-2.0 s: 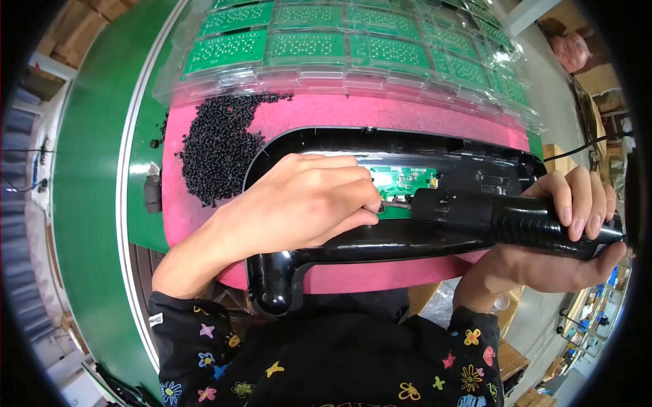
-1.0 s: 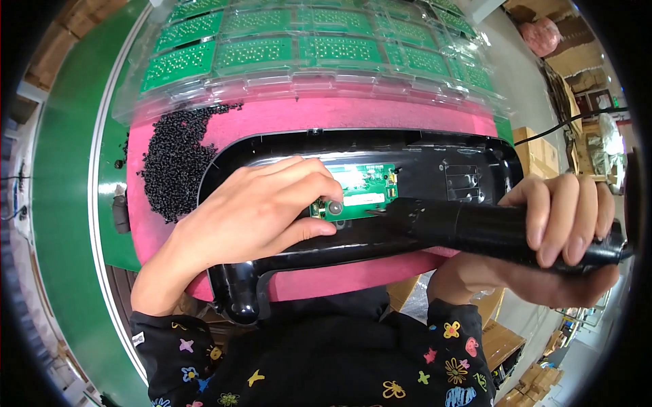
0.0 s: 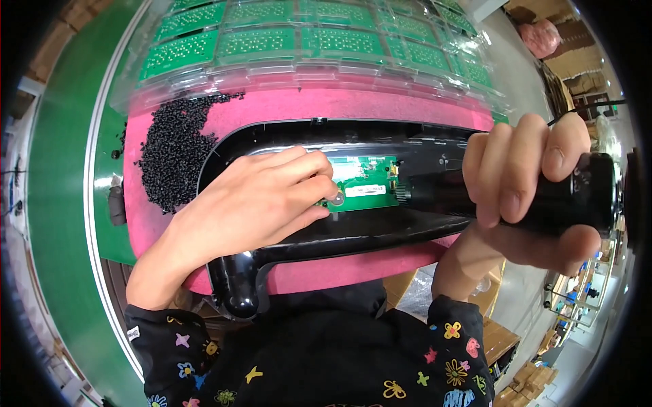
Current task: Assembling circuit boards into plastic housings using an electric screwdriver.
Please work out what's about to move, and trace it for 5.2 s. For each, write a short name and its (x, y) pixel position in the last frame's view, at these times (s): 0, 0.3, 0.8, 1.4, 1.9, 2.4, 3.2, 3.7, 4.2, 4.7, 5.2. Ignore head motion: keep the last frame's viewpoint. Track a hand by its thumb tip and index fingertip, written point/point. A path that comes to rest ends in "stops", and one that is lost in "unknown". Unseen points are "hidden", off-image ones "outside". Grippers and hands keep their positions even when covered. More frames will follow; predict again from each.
black electric screwdriver: (509, 193) (514, 193) (477, 117) (460, 106) (445, 98) stops
black plastic housing with circuit board: (362, 191) (366, 192) (367, 213) (406, 175) hidden hidden (44, 264) stops
black plastic housing: hidden hidden hidden hidden (428, 362) (413, 366) (410, 327) (505, 293) (474, 231) (366, 203) (367, 189)
left hand: (314, 215)/(323, 197) (283, 142)/(290, 117) (295, 177)/(289, 159) (186, 190)/(198, 166) (16, 233)/(20, 226) (94, 62)/(96, 56) (81, 132)/(67, 116) (274, 194)/(307, 185) (380, 308)/(412, 192) (268, 176)/(292, 131) (301, 139)/(289, 127)
right hand: (586, 292)/(559, 163) (589, 286)/(557, 160) (555, 109)/(540, 101) (569, 272)/(574, 285) (448, 278)/(446, 283) (385, 342)/(380, 359) (406, 315)/(402, 319) (540, 313)/(535, 299) (518, 231)/(507, 196) (470, 83)/(476, 54) (470, 58)/(462, 35)

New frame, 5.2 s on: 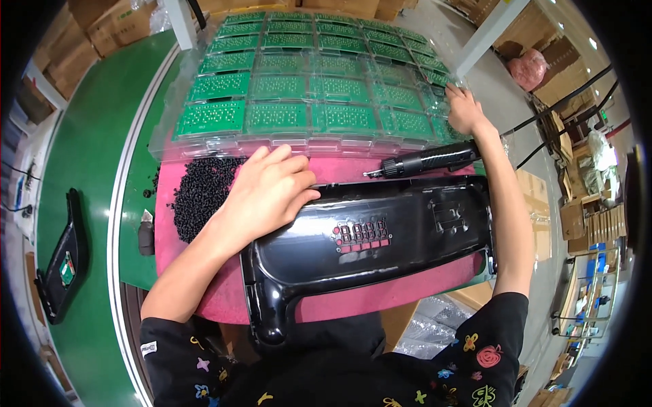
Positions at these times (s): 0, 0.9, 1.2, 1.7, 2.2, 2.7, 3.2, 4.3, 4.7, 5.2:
black plastic housing: (367, 236) (353, 234) stops
green circuit board: (453, 127) (354, 183) (365, 213) (370, 270) (358, 246) (355, 233) (352, 226) (347, 221) (328, 206) (328, 206)
left hand: (313, 196)/(303, 186) (300, 196)/(319, 148) (315, 236)/(337, 178) (327, 299)/(338, 245) (323, 275)/(322, 229) (318, 263)/(320, 214) (314, 258)/(317, 207) (308, 256)/(311, 202) (319, 252)/(313, 173) (234, 132)/(233, 120)
right hand: (456, 112)/(448, 90) (385, 177)/(369, 144) (413, 202)/(411, 187) (403, 307)/(407, 243) (391, 268)/(407, 230) (389, 260)/(400, 221) (390, 249)/(398, 210) (387, 246)/(395, 206) (397, 241)/(406, 187) (458, 134)/(467, 111)

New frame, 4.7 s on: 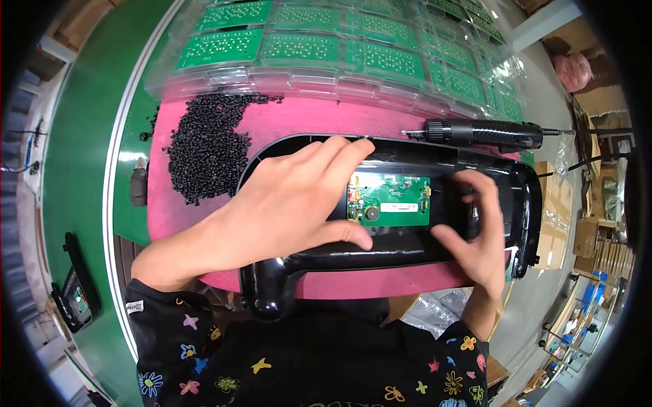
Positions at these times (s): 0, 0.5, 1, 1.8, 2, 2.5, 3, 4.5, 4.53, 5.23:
black electric screwdriver: (481, 132) (481, 132) (485, 93) (496, 183) (493, 191) (486, 189) (477, 203) (513, 163) (512, 164) (518, 161)
left hand: (359, 242)/(364, 150) (264, 90)/(263, 75) (240, 125)/(236, 119) (343, 181)/(341, 164) (337, 192)/(335, 173) (337, 193)/(331, 170) (343, 226)/(350, 188) (339, 204)/(336, 193) (339, 204)/(335, 193) (338, 196)/(332, 191)
right hand: (437, 230)/(460, 176) (522, 129)/(535, 106) (496, 73)/(483, 46) (576, 219)/(564, 152) (572, 226)/(561, 156) (575, 228)/(563, 157) (564, 245)/(564, 165) (535, 143)/(505, 119) (533, 142)/(503, 119) (505, 135)/(486, 112)

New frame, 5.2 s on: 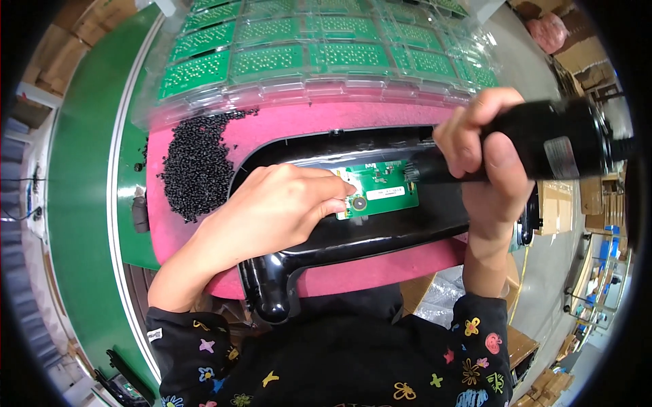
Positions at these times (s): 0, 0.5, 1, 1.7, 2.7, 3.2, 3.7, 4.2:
black electric screwdriver: (514, 148) (488, 193) (486, 183) (457, 135) (478, 213) (483, 217) (477, 241) (463, 231)
left hand: (341, 205)/(335, 201) (344, 212)/(347, 201) (340, 195)/(327, 187) (318, 177)/(314, 167) (344, 216)/(336, 195) (324, 170)/(317, 170) (339, 185)/(327, 176) (333, 195)/(329, 184)
right hand: (496, 136)/(475, 108) (570, 209)/(558, 160) (534, 217)/(527, 149) (343, 177)/(370, 115) (571, 254)/(551, 194) (532, 257)/(509, 179) (447, 327)/(461, 228) (364, 336)/(388, 224)

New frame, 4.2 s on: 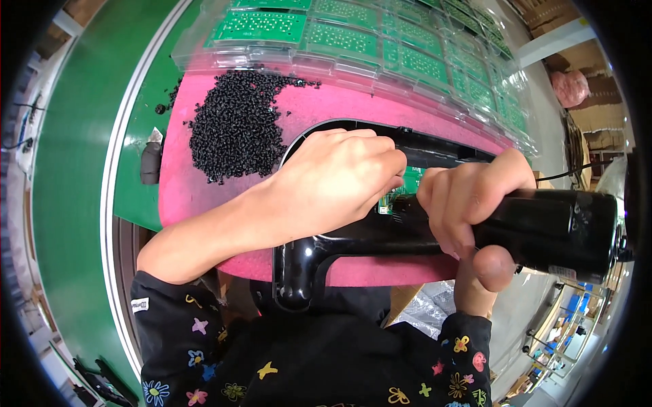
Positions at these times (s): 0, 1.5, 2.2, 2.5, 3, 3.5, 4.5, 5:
black electric screwdriver: (509, 226) (546, 228) (549, 222) (530, 201) (513, 143) stops
black plastic housing: (410, 198) (410, 198) (419, 201) (413, 207) (415, 221) (126, 88) hidden hidden
black plastic housing: hidden hidden hidden hidden hidden hidden (371, 350) (386, 337)
green circuit board: (407, 188) (407, 188) (407, 188) (410, 202) (407, 214) hidden hidden hidden
left hand: (387, 185)/(387, 174) (372, 197)/(390, 177) (364, 132)/(377, 109) (359, 150)/(367, 131) (367, 175)/(362, 160) (105, 54)/(108, 79) unknown
right hand: (485, 279)/(486, 200) (566, 246)/(554, 206) (556, 246)/(538, 199) (577, 186)/(556, 168) (568, 214)/(582, 182) (519, 297)/(525, 305) (354, 335)/(352, 339) (371, 328)/(364, 331)

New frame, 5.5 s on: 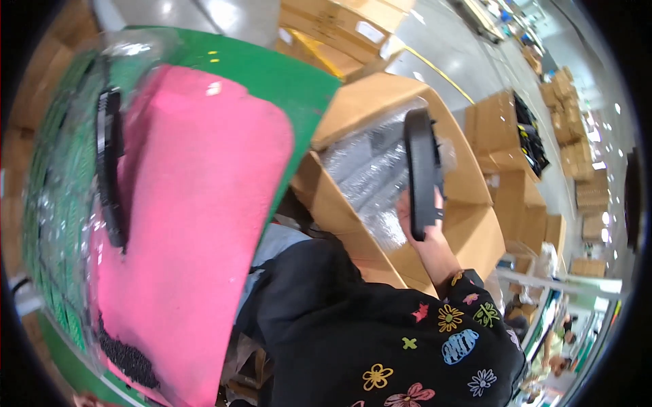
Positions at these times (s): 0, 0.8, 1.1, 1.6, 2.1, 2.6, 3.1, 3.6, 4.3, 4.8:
black plastic housing: (422, 173) (200, 249) (184, 251) (178, 255) (181, 265) stops
green circuit board: (82, 326) (82, 326) (82, 326) (79, 316) (52, 343) (104, 292) (195, 304) (190, 300) (170, 277) (170, 278)
right hand: (432, 182)/(425, 188) (263, 314)/(249, 311) (96, 318)/(71, 316) (70, 310)/(62, 302) (44, 321)/(40, 333) (109, 279)/(67, 260) (206, 275)/(197, 260) (208, 280)/(185, 258) (199, 259)/(148, 238) (204, 259)/(148, 240)

